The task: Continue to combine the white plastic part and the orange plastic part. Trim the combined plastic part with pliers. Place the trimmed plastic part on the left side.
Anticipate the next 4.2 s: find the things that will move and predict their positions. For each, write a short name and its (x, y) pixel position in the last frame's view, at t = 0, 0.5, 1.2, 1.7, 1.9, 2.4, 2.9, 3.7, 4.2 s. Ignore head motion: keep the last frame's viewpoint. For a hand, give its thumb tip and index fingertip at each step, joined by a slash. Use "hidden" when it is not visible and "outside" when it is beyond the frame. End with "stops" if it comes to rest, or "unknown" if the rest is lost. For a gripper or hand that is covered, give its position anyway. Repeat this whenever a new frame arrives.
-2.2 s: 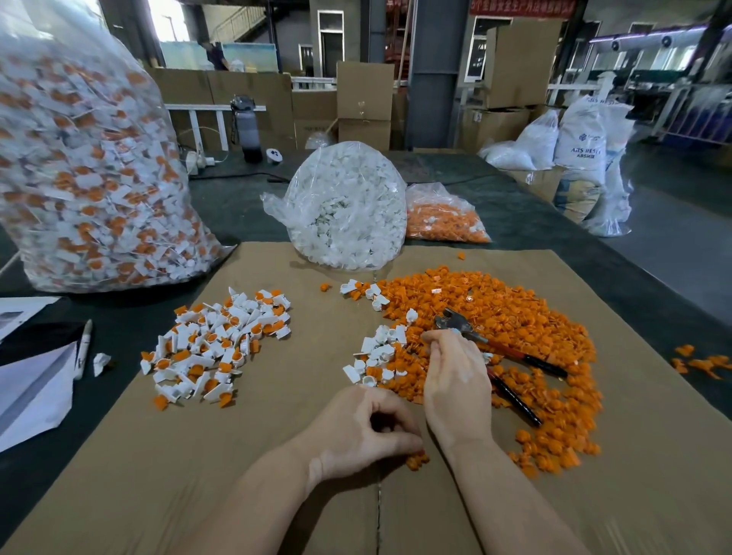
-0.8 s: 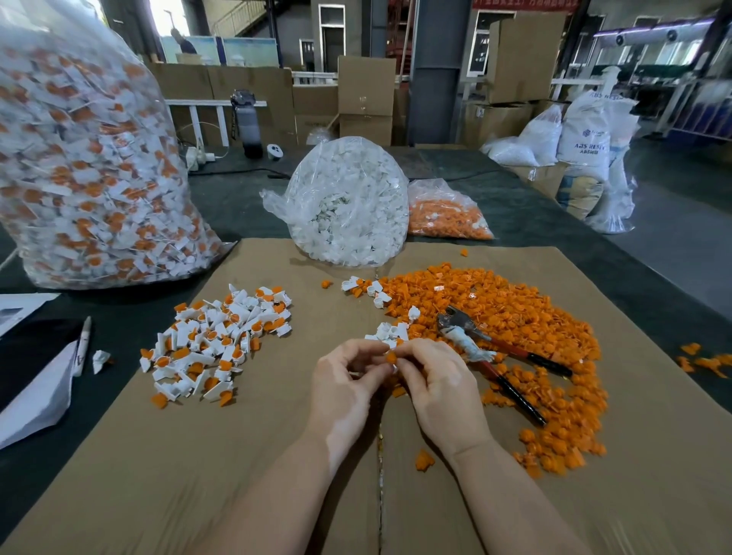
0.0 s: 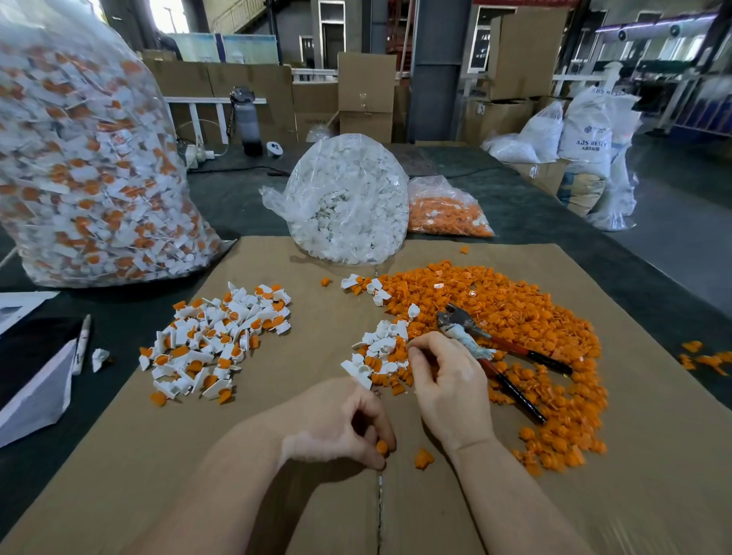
small orange plastic part: (382, 446) (382, 454) (382, 466) stops
small orange plastic part: (423, 459) (426, 456) (390, 470) stops
small white plastic part: hidden hidden hidden hidden (363, 367) (365, 358) (376, 358) stops
left hand: (393, 456)/(400, 446) (428, 454)/(431, 437) (392, 351)/(399, 359) (364, 355)/(367, 346) (366, 358)/(369, 354) (375, 355)/(374, 350) (396, 355)/(398, 345) (395, 356)/(397, 345) (394, 356)/(392, 342)
right hand: (413, 348)/(408, 350) (413, 349)/(408, 352) (410, 349)/(401, 346) (400, 355)/(396, 353) (408, 353)/(406, 355) (411, 359)/(411, 360) (394, 356)/(396, 358) (399, 353)/(390, 356) (395, 357)/(388, 363)

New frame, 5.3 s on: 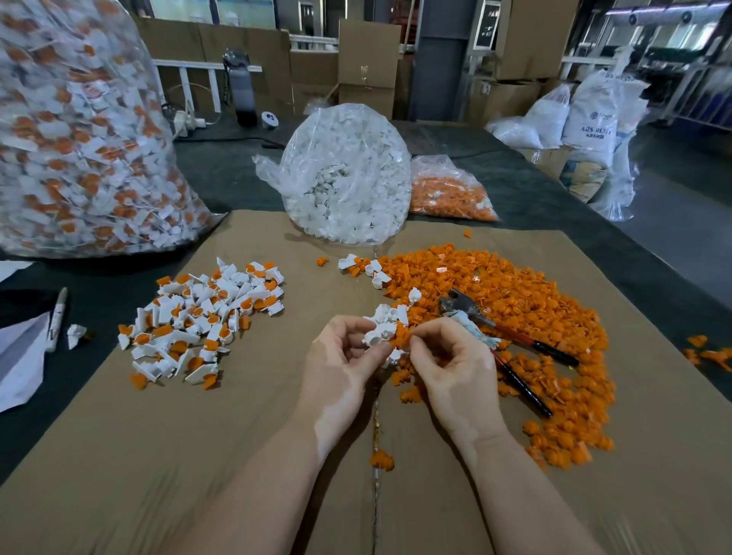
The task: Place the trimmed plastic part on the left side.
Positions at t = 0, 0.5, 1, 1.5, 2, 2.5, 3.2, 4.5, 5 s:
small orange plastic part: (404, 336) (400, 337) (400, 345) (397, 349) (391, 342) (389, 342) hidden (386, 344) (389, 342)
left hand: (389, 339)/(381, 324) (388, 342)/(392, 335) (385, 340)/(389, 336) (388, 349)/(397, 346) (378, 344)/(388, 329) (384, 341)/(389, 329) (387, 344)/(393, 335) (380, 340)/(386, 328) (387, 344)/(387, 330)
right hand: (409, 340)/(404, 342) (404, 341)/(401, 334) (401, 348)/(406, 357) (403, 352)/(411, 367) (395, 348)/(390, 323) (394, 347)/(396, 351) stops

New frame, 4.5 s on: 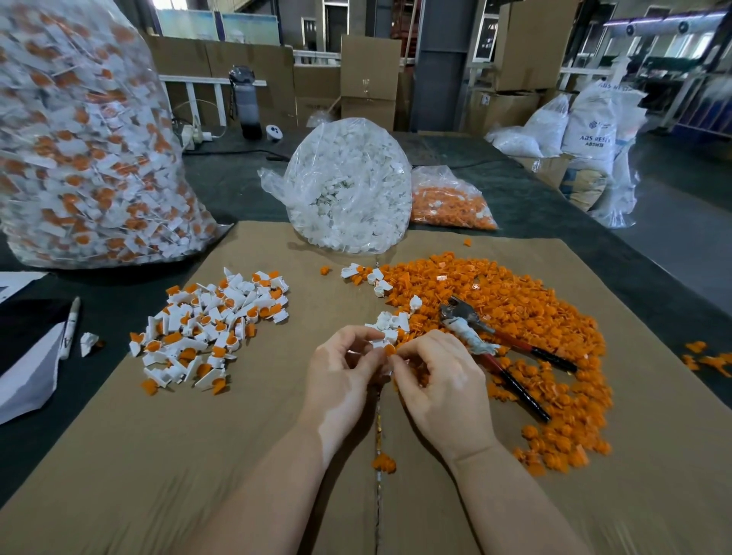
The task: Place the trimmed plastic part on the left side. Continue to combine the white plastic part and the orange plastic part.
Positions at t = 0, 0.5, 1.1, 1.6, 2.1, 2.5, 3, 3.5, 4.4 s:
pliers with red and black handles: (498, 349) (498, 349) (498, 349) (495, 346) (484, 339) (433, 368) (429, 372) (432, 372) (498, 352)
small white plastic part: (380, 346) (380, 345) (381, 345) (379, 338) (370, 329) (366, 325) (365, 325) (364, 327) (394, 348)
left hand: (382, 346)/(387, 335) (388, 350)/(388, 336) (387, 351)/(391, 334) (385, 343)/(386, 330) (380, 335)/(379, 321) (375, 329)/(373, 319) (372, 331)/(372, 320) (372, 334)/(370, 321) (390, 341)/(398, 335)
right hand: (398, 355)/(402, 361) (398, 353)/(401, 360) (394, 353)/(391, 340) (463, 327)/(480, 309) (463, 330)/(494, 327) (405, 350)/(425, 382) (406, 352)/(414, 388) (396, 353)/(425, 381) (407, 368)/(396, 352)

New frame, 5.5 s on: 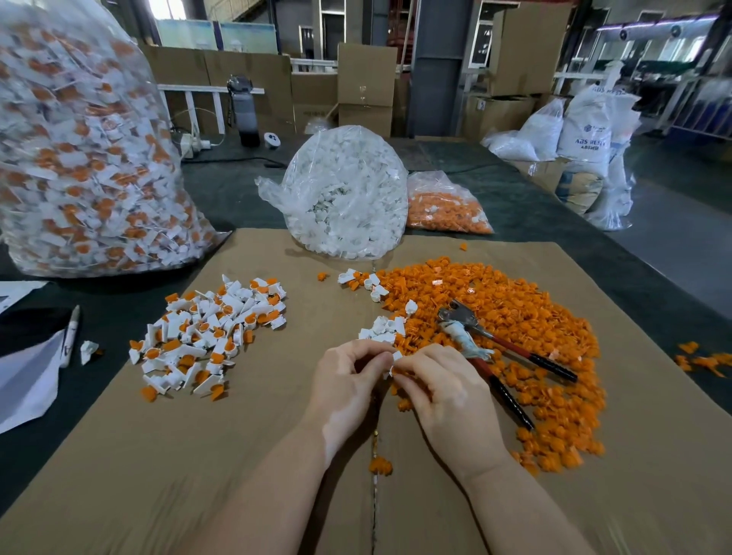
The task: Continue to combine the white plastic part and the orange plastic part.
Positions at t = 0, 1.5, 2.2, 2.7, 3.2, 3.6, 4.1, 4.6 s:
small white plastic part: (395, 358) hidden hidden (296, 348) stops
left hand: (388, 350)/(401, 346) (356, 346)/(346, 335) (361, 349)/(359, 333) (370, 350)/(364, 341) (375, 358)/(382, 349) (375, 369)/(386, 356) (378, 362)/(382, 345) (382, 363)/(386, 348)
right hand: (400, 375)/(399, 369) (397, 398)/(405, 398) (410, 381)/(415, 385) (412, 378)/(418, 383) stops

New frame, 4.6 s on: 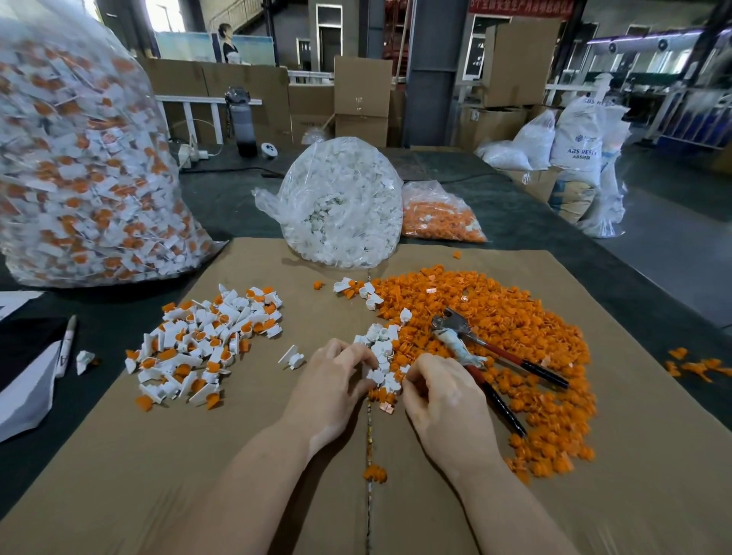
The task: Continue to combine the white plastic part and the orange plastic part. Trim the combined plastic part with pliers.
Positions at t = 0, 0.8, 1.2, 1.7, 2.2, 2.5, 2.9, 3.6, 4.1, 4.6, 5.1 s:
pliers with red and black handles: (485, 363) (485, 363) (485, 363) (485, 363) (485, 363) (485, 363) (485, 363) (470, 354) (422, 382) stops
small white plastic part: hidden (380, 365) (388, 362) (402, 370) (381, 362) (383, 364) (380, 358) (363, 341) (358, 338) stops
small orange plastic part: hidden hidden hidden (408, 373) (391, 367) (392, 367) hidden hidden hidden hidden hidden
left hand: (377, 372)/(381, 356) (380, 364)/(381, 348) (388, 362)/(392, 362) (397, 373)/(402, 366) (382, 366)/(391, 351) (386, 367)/(395, 354) (390, 360)/(390, 352) (376, 343)/(373, 334) (367, 341)/(365, 331) stops
right hand: (408, 385)/(415, 390) (404, 377)/(411, 380) (401, 382)/(408, 386) (403, 379)/(412, 387) (396, 377)/(394, 350) (397, 375)/(390, 354) (406, 366)/(411, 341) (446, 335)/(468, 345) (411, 352)/(419, 389) (385, 352)/(405, 390) (385, 358)/(407, 377)

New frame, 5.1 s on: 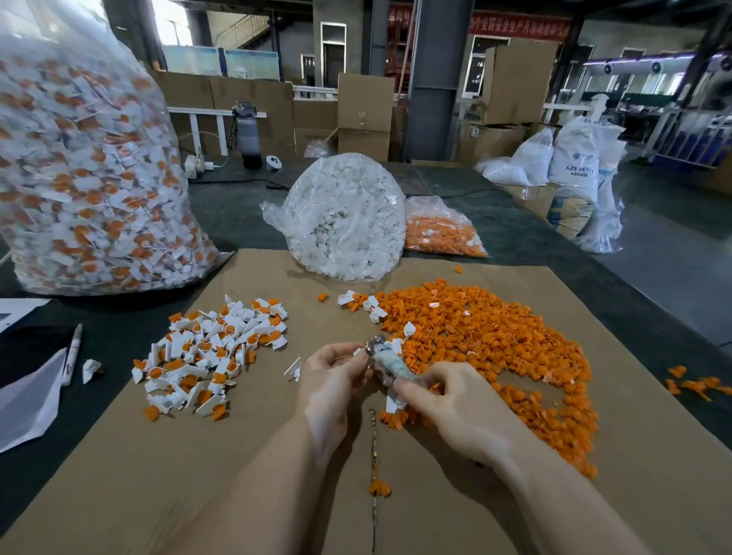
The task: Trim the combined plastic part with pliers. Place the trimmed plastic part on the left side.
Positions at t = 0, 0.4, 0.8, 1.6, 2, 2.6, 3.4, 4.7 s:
pliers with red and black handles: (427, 399) (482, 374) (491, 381) stops
small white plastic part: (361, 352) (379, 360) (381, 366) (329, 369) (303, 371) stops
small white plastic part: hidden (393, 399) (393, 399) (393, 399) (388, 397) (380, 394) (387, 381) (387, 378)
left hand: (366, 355)/(368, 346) (370, 355)/(384, 343) (374, 357)/(390, 345) (363, 368)/(373, 362) (397, 383)/(397, 377) (393, 394)/(397, 378) (390, 378)/(390, 371) (391, 380)/(401, 369)
right hand: (390, 372)/(411, 391) (451, 357)/(480, 352) (420, 375)/(424, 358) (405, 403)/(397, 396) (382, 413)/(391, 407) (404, 394)/(409, 385) (408, 382)/(410, 385) (400, 390)/(392, 369)

